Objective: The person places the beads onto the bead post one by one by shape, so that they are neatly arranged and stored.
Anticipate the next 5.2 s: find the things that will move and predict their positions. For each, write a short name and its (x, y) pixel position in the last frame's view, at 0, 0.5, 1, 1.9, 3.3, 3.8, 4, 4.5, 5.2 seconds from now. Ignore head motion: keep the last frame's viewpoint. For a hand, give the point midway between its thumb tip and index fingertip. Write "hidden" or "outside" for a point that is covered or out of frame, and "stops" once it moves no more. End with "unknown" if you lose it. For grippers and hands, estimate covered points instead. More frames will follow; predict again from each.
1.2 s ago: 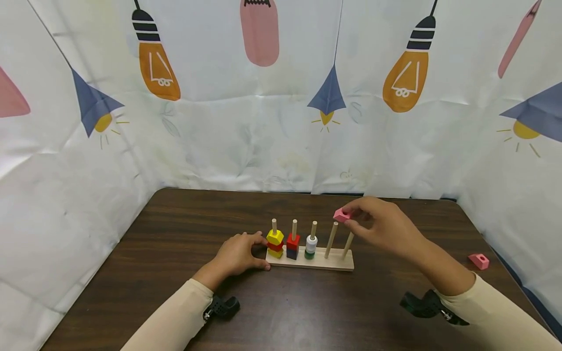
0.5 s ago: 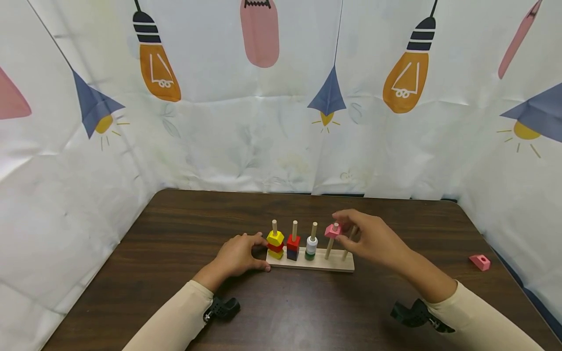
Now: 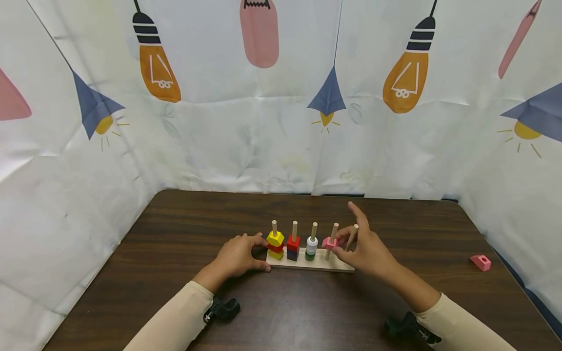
pink triangular bead: (329, 244) (327, 255) stops
pink triangular bead: (481, 262) (481, 262) (481, 262) hidden (442, 253) (409, 249) (398, 248) (376, 241) (368, 222)
right hand: (332, 230) (327, 241) (336, 245) (435, 244) (438, 256) (405, 254) (396, 253) (374, 246) (369, 226)

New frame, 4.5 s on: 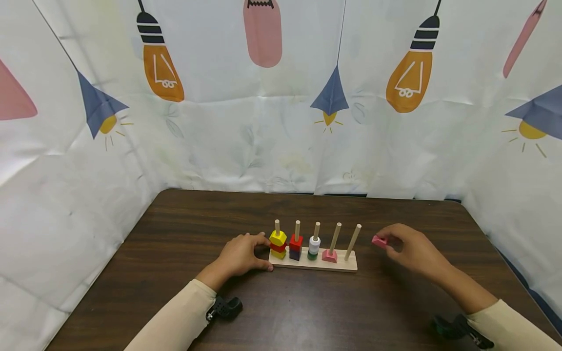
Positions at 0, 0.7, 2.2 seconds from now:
pink triangular bead: (379, 241) (372, 222) (334, 238)
right hand: (377, 246) (372, 226) (333, 226)

